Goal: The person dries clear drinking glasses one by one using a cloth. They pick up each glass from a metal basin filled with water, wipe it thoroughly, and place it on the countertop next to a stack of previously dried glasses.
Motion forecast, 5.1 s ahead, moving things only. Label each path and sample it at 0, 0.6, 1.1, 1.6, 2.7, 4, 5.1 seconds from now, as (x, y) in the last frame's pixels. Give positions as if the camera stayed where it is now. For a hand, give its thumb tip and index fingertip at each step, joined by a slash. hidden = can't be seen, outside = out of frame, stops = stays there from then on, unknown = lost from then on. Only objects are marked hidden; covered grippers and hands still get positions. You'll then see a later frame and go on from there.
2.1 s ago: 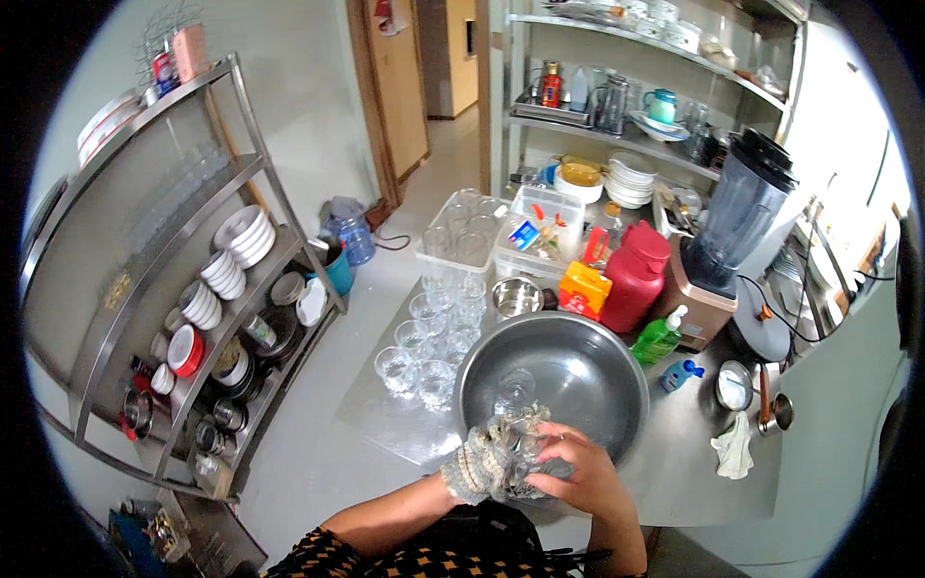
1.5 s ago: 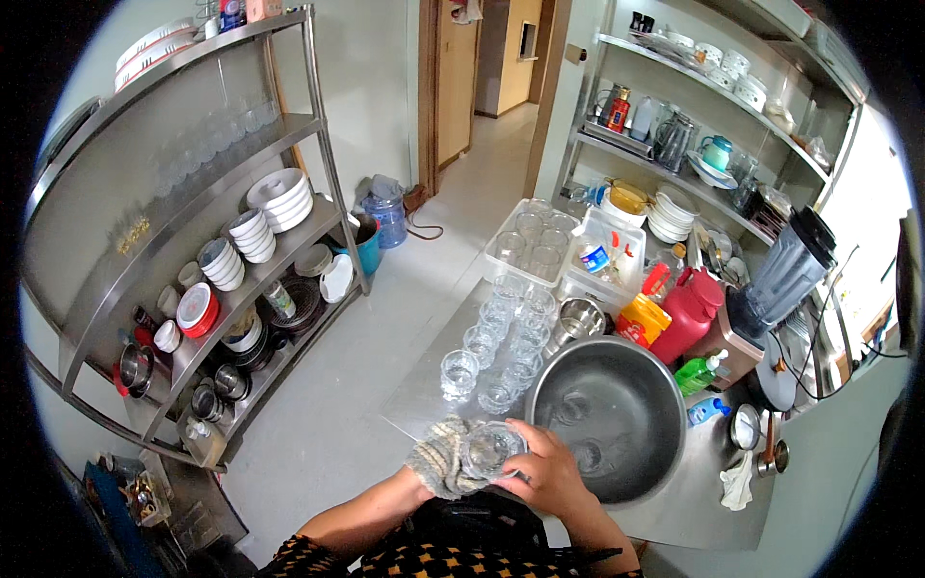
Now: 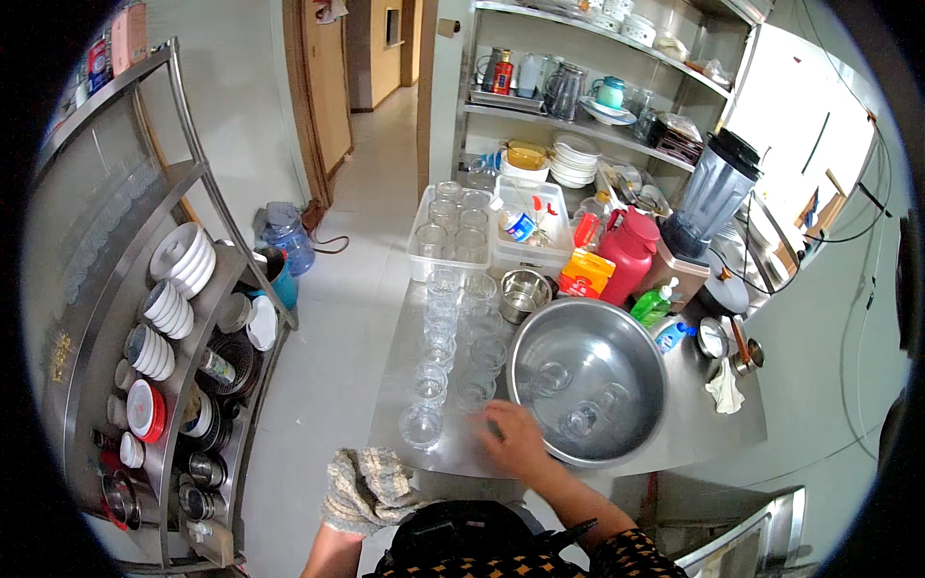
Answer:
striped knitted cloth: (370, 488) (447, 455) (504, 393) (575, 381) (567, 392) (561, 394) (576, 388)
clear drinking glass: (548, 380) (541, 379) (584, 357) (600, 352) (597, 374) (590, 379) (599, 379)
left hand: (345, 460)/(376, 460) (421, 431)/(441, 403) (493, 348)/(507, 322) (567, 353)/(576, 333) (573, 363)/(578, 357) (559, 375)/(573, 370) (593, 398)/(585, 368)
right hand: (481, 433)/(486, 409) (548, 381)/(548, 382) (610, 361)/(603, 365) (629, 363)/(622, 363) (612, 405)/(601, 399) (607, 408)/(605, 403) (606, 398)/(634, 358)

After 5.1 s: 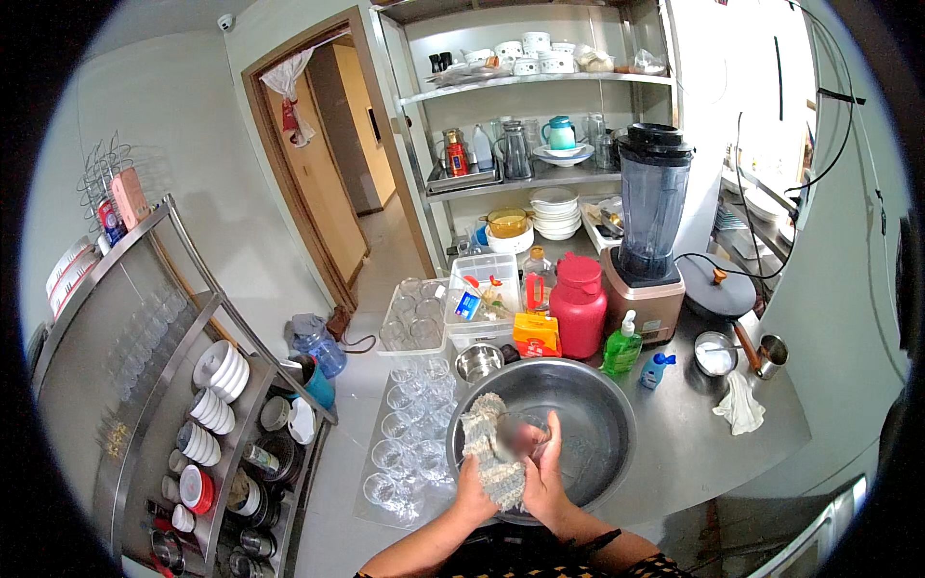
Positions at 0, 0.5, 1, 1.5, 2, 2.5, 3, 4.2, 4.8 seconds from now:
striped knitted cloth: (491, 451) (477, 458) (491, 471) (473, 473) (471, 465) (470, 472) (496, 477) (480, 441) (492, 470)
clear drinking glass: (515, 441) (509, 448) (516, 444) (506, 461) (497, 452) (509, 449) (524, 463) stops
left hand: (510, 460)/(502, 431) (482, 439)/(501, 428) (502, 444)/(515, 432) (488, 445)/(503, 435) (481, 441)/(497, 431) (479, 439)/(496, 431) (496, 459)/(509, 448) (491, 458)/(489, 442) (503, 458)/(506, 446)
right hand: (516, 459)/(550, 415) (495, 484)/(528, 424) (507, 468)/(532, 420) (510, 478)/(526, 428) (493, 480)/(519, 433) (503, 477)/(521, 428) (516, 493)/(527, 440) (514, 484)/(523, 432) (518, 488)/(529, 427)

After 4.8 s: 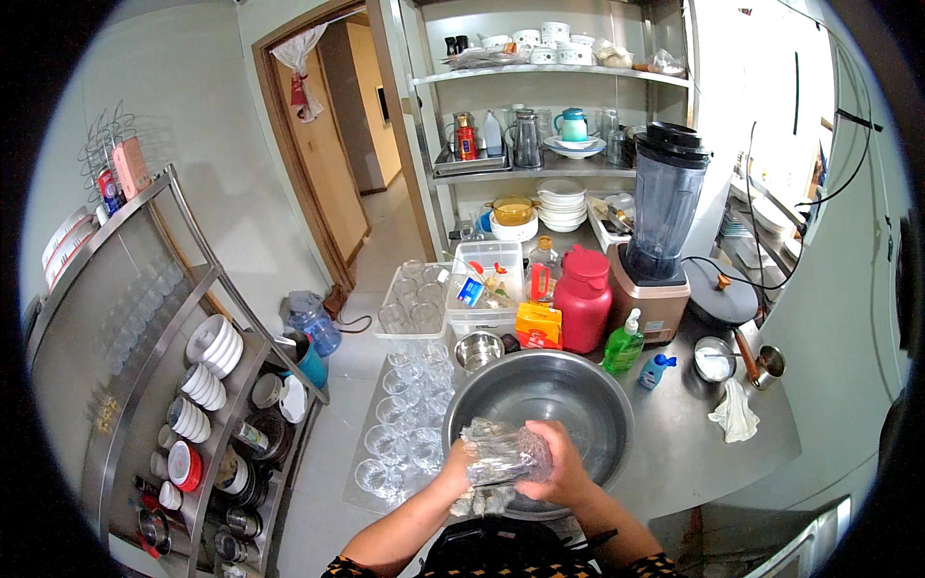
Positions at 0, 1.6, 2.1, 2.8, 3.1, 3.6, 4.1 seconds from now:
striped knitted cloth: (488, 462) (473, 436) (466, 444) (475, 482) (470, 498) (409, 532) (364, 553)
clear drinking glass: (517, 455) (511, 456) (520, 438) (507, 471) (487, 471) (439, 479) (420, 487)
left hand: (499, 451)/(504, 439) (482, 453)/(479, 432) (463, 431)/(479, 417) (480, 453)/(504, 447) (474, 466)/(495, 461) (398, 518)/(414, 512) (351, 534)/(366, 531)
right hand: (515, 483)/(530, 422) (517, 463)/(515, 429) (537, 439)/(529, 420) (502, 494)/(500, 466) (493, 509)/(492, 497) (450, 504)/(448, 496) (423, 505)/(427, 499)

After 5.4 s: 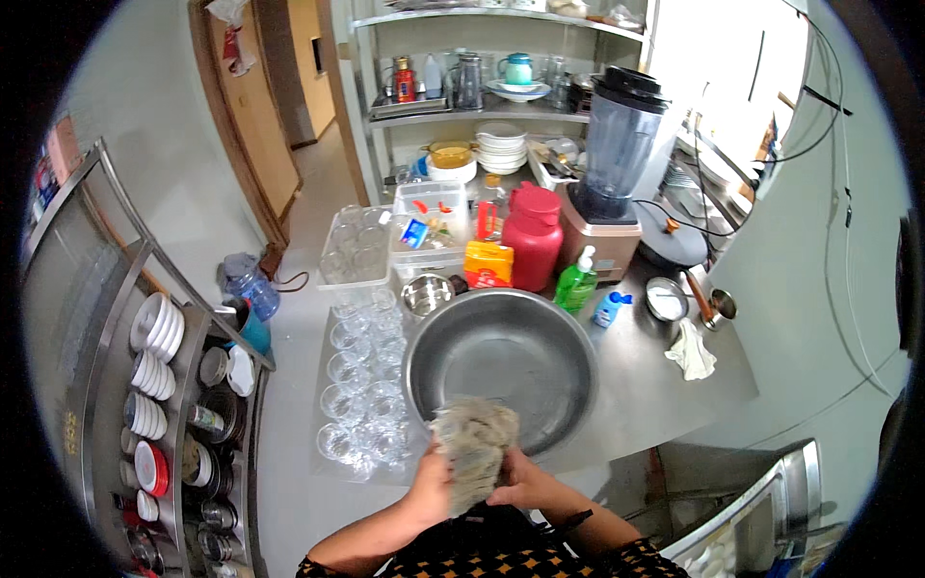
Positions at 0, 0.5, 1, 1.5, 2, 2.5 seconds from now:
striped knitted cloth: (473, 448) (639, 418) (610, 410) (612, 423) stops
left hand: (481, 462)/(488, 434) (610, 445)/(607, 426) (560, 458)/(556, 446) (437, 501)/(437, 495) (348, 503)/(336, 489) (371, 472)/(329, 447)
right hand: (480, 491)/(477, 428) (653, 419)/(653, 404) (616, 425)/(626, 390) (543, 442)/(556, 399) (422, 483)/(432, 442) (406, 469)/(427, 422)

